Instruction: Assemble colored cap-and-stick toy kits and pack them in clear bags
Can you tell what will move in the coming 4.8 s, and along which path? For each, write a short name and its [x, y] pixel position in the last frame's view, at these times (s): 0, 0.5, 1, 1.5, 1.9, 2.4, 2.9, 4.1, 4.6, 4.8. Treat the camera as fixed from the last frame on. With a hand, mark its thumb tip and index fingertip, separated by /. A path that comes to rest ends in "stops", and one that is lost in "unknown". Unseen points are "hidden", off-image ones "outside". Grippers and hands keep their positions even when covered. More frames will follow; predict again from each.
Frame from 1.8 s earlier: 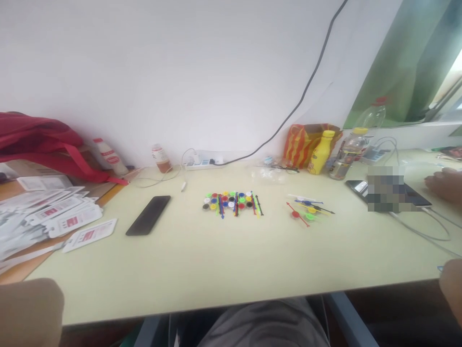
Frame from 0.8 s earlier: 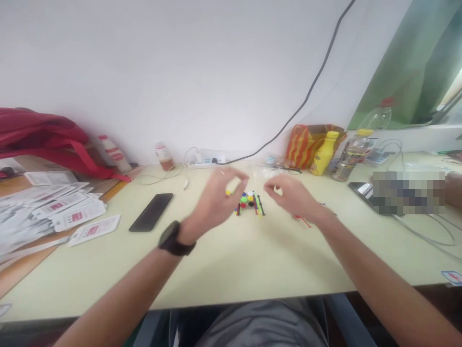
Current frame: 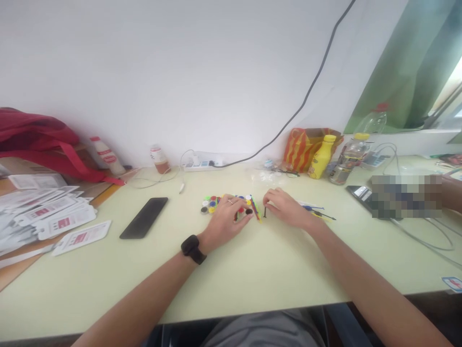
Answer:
clear plastic bag: [273, 178] [273, 178] [273, 178] [275, 179] [271, 179] [254, 227] [252, 228] [242, 192] [250, 195] [251, 193]
black plastic stick: [266, 208] [258, 196] [262, 209] stops
left hand: [251, 216]/[251, 212] [250, 212]/[246, 209] [252, 219]/[256, 213] [246, 212]/[252, 204] [249, 202]/[244, 186] [254, 244]/[249, 228] [238, 248]/[236, 233] [236, 204]/[238, 191] [256, 218]/[246, 177] [253, 208]/[253, 175]
right hand: [269, 205]/[266, 209] [264, 201]/[265, 202] [269, 198]/[270, 196] [273, 192]/[270, 189] [278, 185]/[284, 176] [272, 241]/[269, 234] [273, 247]/[269, 234] [270, 185]/[258, 178] [268, 182]/[252, 186] [267, 178]/[255, 182]

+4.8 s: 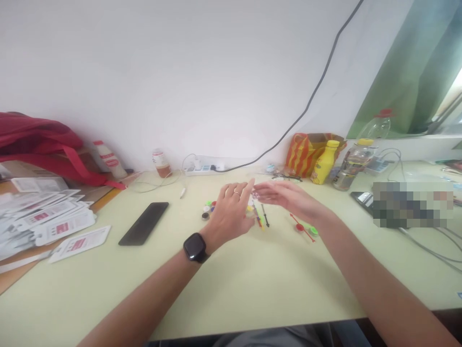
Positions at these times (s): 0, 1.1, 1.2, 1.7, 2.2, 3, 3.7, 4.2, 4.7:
clear plastic bag: [254, 200] [239, 217] [240, 217] [243, 221] [240, 221] [239, 222] [242, 221] [249, 220] [266, 219]
red cap-and-stick toy: [300, 227] [273, 187] [268, 193] [254, 220] [246, 226] [237, 233] [242, 230] [244, 232] [266, 231]
blue and white cap-and-stick toys: [312, 215] [312, 215] [312, 215] hidden hidden [307, 201] [261, 201] [255, 214] [266, 221]
left hand: [255, 215]/[256, 181] [244, 217]/[262, 208] [246, 220]/[264, 209] [251, 228]/[267, 210] [251, 219]/[263, 207] [251, 212]/[260, 208] [256, 218]/[265, 204] [257, 225]/[267, 211] [266, 234]/[273, 218]
right hand: [270, 184]/[258, 188] [285, 186]/[283, 184] [280, 190]/[277, 189] [263, 211]/[257, 207] [269, 198]/[263, 198] [298, 197]/[300, 195] [264, 196]/[265, 196] [267, 200]/[256, 212] [272, 204]/[279, 204]

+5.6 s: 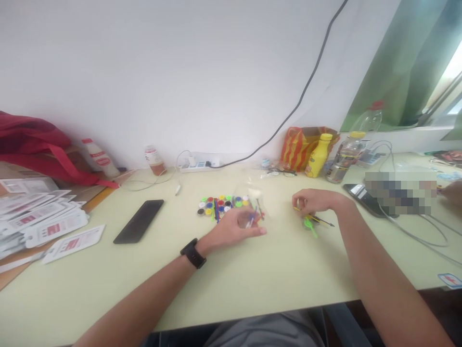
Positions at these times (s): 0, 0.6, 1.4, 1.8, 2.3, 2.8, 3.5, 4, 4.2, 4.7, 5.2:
clear plastic bag: [256, 213] [253, 214] [251, 213] [250, 213] [250, 209] [250, 210] [251, 212] [251, 206] [262, 168] [268, 169] [261, 193]
red cap-and-stick toy: [263, 224] [265, 224] [264, 224] [263, 221] [261, 218] [261, 219] [262, 222] [268, 208] [271, 202] [278, 184] [274, 205]
blue and white cap-and-stick toys: [260, 217] [261, 218] [260, 219] [259, 216] [256, 213] [257, 213] [259, 216] [256, 214] [267, 168] [270, 171] [260, 195]
green, yellow and black cap-and-stick toys: [310, 220] [305, 211] [257, 179] [252, 194] [250, 194] [251, 193] [253, 209] [252, 212] [262, 176] [270, 177] [262, 202]
right hand: [302, 219]/[298, 211] [295, 205]/[298, 200] [248, 173]/[251, 172] [247, 185]/[251, 183] [248, 177]/[249, 172] [251, 175]/[255, 172] [254, 198]/[255, 196] [267, 191]/[262, 191] [270, 153]/[260, 151] [269, 146]/[261, 141] [258, 164]/[251, 157]

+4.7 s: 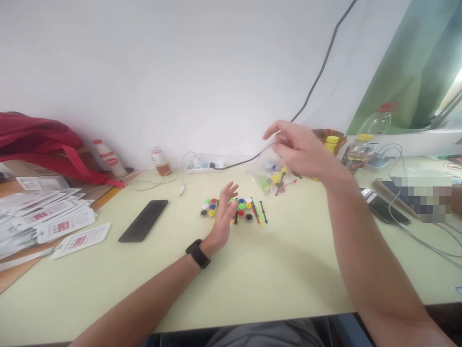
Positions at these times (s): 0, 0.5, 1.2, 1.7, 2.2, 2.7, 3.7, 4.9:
clear plastic bag: [272, 172] [264, 195] [257, 220] [257, 231] [257, 230] [262, 236] [253, 226] [254, 241]
red cap-and-stick toy: [282, 187] [278, 208] [264, 235] [263, 243] [261, 244] [268, 249] [258, 241] [258, 258]
blue and white cap-and-stick toys: [274, 173] [263, 197] [259, 230] [257, 239] [254, 240] [258, 247] [250, 237] [251, 251]
green, yellow and black cap-and-stick toys: [274, 180] [266, 205] [258, 223] [258, 232] [257, 229] [262, 235] [255, 228] [257, 239]
left hand: [234, 200]/[235, 184] [266, 226]/[255, 192] [264, 231]/[268, 223] [255, 223]/[258, 217] [248, 215]/[248, 214] [252, 220]/[251, 220] [245, 212]/[243, 210] [250, 220]/[254, 218]
right hand: [273, 148]/[265, 143] [262, 167]/[255, 160] [262, 214]/[255, 202] [258, 211]/[256, 210] [256, 215]/[256, 205] [257, 218]/[254, 207] [264, 216]/[258, 205] [251, 220]/[250, 210]

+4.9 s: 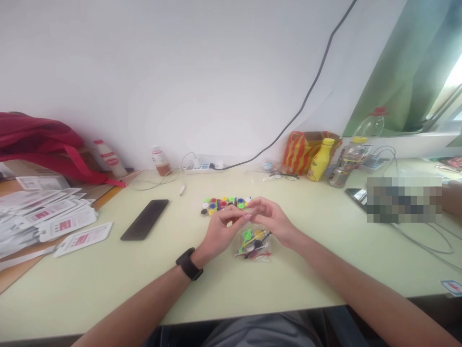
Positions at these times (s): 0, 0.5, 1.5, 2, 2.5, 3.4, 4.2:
clear plastic bag: [252, 239] [249, 224] [242, 229] [251, 218] [240, 207] [244, 222] [245, 223]
red cap-and-stick toy: [256, 254] [252, 237] [245, 245] [249, 232] [243, 218] [244, 242] [245, 239]
blue and white cap-and-stick toys: [249, 248] [246, 234] [239, 238] [245, 225] [238, 210] [244, 230] [244, 232]
green, yellow and black cap-and-stick toys: [255, 237] [251, 227] [244, 230] [251, 214] [241, 204] [244, 222] [243, 227]
left hand: [249, 218]/[253, 217] [243, 210]/[244, 209] [242, 208]/[244, 212] [246, 212]/[243, 220] [234, 199]/[233, 206] [242, 208]/[251, 215] [242, 208]/[251, 204]
right hand: [250, 218]/[249, 209] [262, 213]/[257, 207] [251, 217]/[252, 216] [263, 200]/[264, 203] [254, 219]/[260, 227] [257, 220]/[260, 222] [256, 218]/[260, 223]

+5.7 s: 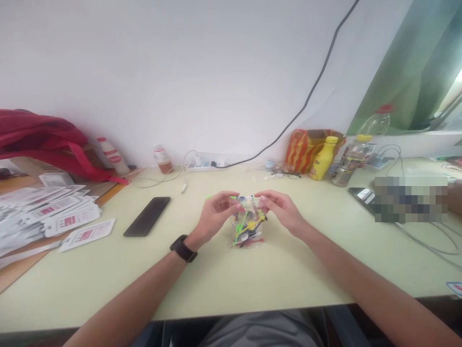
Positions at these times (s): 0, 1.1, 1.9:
left hand: [243, 207]/[241, 199] [243, 209]/[244, 209] [239, 207]/[241, 201]

